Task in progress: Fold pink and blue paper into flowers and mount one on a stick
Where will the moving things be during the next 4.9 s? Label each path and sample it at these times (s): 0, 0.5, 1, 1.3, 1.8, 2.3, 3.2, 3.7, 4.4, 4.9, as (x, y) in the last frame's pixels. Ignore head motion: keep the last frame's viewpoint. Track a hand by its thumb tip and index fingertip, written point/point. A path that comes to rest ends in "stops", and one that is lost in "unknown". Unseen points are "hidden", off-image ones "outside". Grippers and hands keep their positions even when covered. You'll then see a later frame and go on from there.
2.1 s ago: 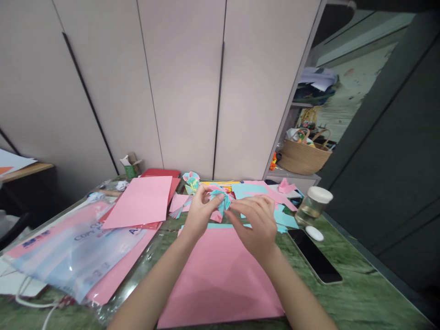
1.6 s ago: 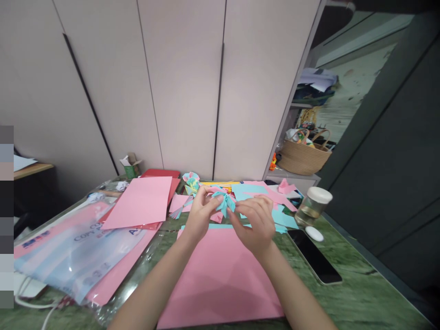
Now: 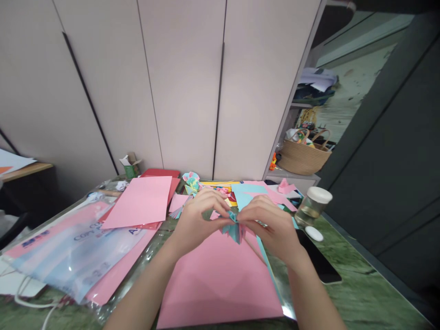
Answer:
pink and blue layered paper flower: (234, 226) (234, 227) (235, 226) (235, 227) (232, 223) (234, 221) (232, 223) (229, 222) (233, 217) (234, 217)
left hand: (234, 220)/(228, 221) (236, 221)/(236, 214) (237, 219)/(236, 216) (232, 220)/(227, 220) (230, 221)/(226, 223) (231, 219)/(227, 223) (231, 214)/(226, 217) (228, 215)/(227, 213) (221, 210)/(227, 219) (221, 212)/(234, 219)
right hand: (244, 219)/(239, 223) (245, 219)/(240, 223) (247, 219)/(241, 221) (243, 219)/(239, 221) (238, 219)/(238, 219) (241, 217)/(240, 219) (242, 213)/(238, 214) (233, 215)/(235, 216) (242, 211)/(237, 215) (245, 213)/(238, 219)

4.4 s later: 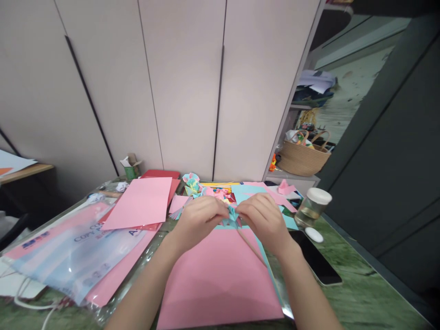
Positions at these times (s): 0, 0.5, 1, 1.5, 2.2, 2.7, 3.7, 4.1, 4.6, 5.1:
pink and blue layered paper flower: (232, 217) (234, 217) (235, 217) (229, 218) (227, 223) (223, 241) (223, 237) (226, 232) (227, 226) (227, 219)
left hand: (221, 211)/(227, 220) (221, 213)/(233, 220) (223, 216)/(234, 220) (221, 215)/(229, 212) (221, 213)/(226, 218) (219, 231)/(221, 227) (218, 231)/(221, 224) (218, 226)/(223, 222) (218, 220)/(223, 218) (216, 216)/(223, 213)
right hand: (242, 212)/(236, 216) (245, 214)/(237, 219) (245, 214)/(241, 217) (236, 211)/(235, 215) (235, 217)/(233, 221) (230, 230)/(228, 236) (227, 230)/(229, 231) (228, 224)/(229, 227) (234, 222)/(229, 223) (235, 221)/(234, 213)

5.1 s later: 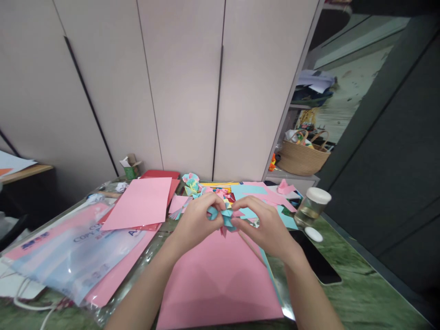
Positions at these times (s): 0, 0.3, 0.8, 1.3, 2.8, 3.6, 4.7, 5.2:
left hand: (215, 216)/(222, 213) (215, 213)/(221, 211) (217, 209)/(214, 204) (215, 210)/(219, 206) (218, 209)/(224, 206) (222, 212)/(231, 216) (223, 212)/(231, 218) (227, 213)/(233, 209)
right hand: (234, 221)/(234, 213) (236, 220)/(232, 213) (242, 216)/(238, 208) (231, 223)/(229, 205) (234, 216)/(228, 205) (241, 210)/(232, 209) (239, 206)/(236, 211) (243, 207)/(236, 210)

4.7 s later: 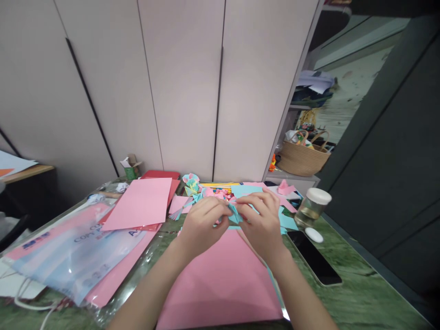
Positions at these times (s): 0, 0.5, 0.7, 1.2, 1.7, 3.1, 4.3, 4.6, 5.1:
pink and blue layered paper flower: (232, 214) (231, 214) (230, 217) (223, 223) (223, 221) (221, 224) (222, 228) (224, 216) (230, 205)
left hand: (223, 212)/(230, 217) (227, 213)/(233, 208) (227, 212)/(232, 208) (224, 214)/(225, 217) (223, 209)/(222, 214) (221, 209)/(221, 215) (226, 211)/(226, 217) (218, 199)/(223, 205) (232, 208)/(227, 192)
right hand: (239, 206)/(236, 211) (243, 207)/(236, 210) (239, 210)/(231, 211) (235, 214)/(229, 221) (235, 213)/(231, 219) (234, 214)/(228, 220) (233, 220)/(229, 224) (236, 211)/(231, 215) (242, 200)/(235, 196)

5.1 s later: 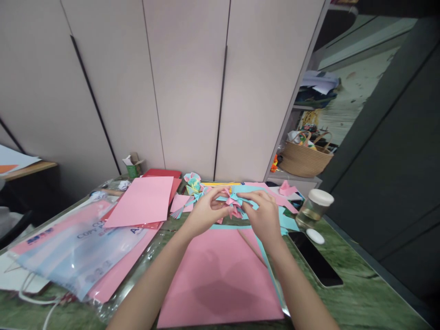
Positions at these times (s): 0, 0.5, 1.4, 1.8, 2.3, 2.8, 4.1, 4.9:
pink and blue layered paper flower: (232, 204) (233, 203) (231, 205) (228, 207) (228, 207) (226, 205) (225, 196) (224, 191)
left hand: (235, 208)/(230, 191) (236, 207)/(230, 192) (240, 210)/(233, 192) (230, 208)/(230, 193) (229, 209)/(230, 193) (224, 208)/(227, 192) (222, 193)/(222, 185) (222, 189)/(222, 182)
right hand: (245, 200)/(237, 196) (244, 199)/(237, 196) (242, 203)/(237, 200) (238, 205)/(239, 195) (236, 205)/(234, 205) (232, 205)/(230, 204) (238, 200)/(233, 192) (237, 197)/(233, 194)

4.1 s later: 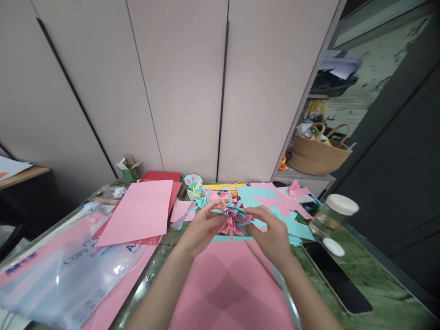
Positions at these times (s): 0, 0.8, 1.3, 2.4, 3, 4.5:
pink and blue layered paper flower: (232, 217) (232, 211) (234, 212) (243, 219) (244, 217) (236, 225)
left hand: (230, 217)/(229, 202) (229, 211)/(228, 197) (237, 222)/(232, 203) (243, 221)/(242, 218) (244, 219)/(244, 214) (234, 211)/(234, 222)
right hand: (249, 220)/(242, 211) (248, 217)/(242, 213) (241, 220)/(241, 199) (245, 226)/(240, 198) (247, 225)/(240, 196) (247, 233)/(242, 231)

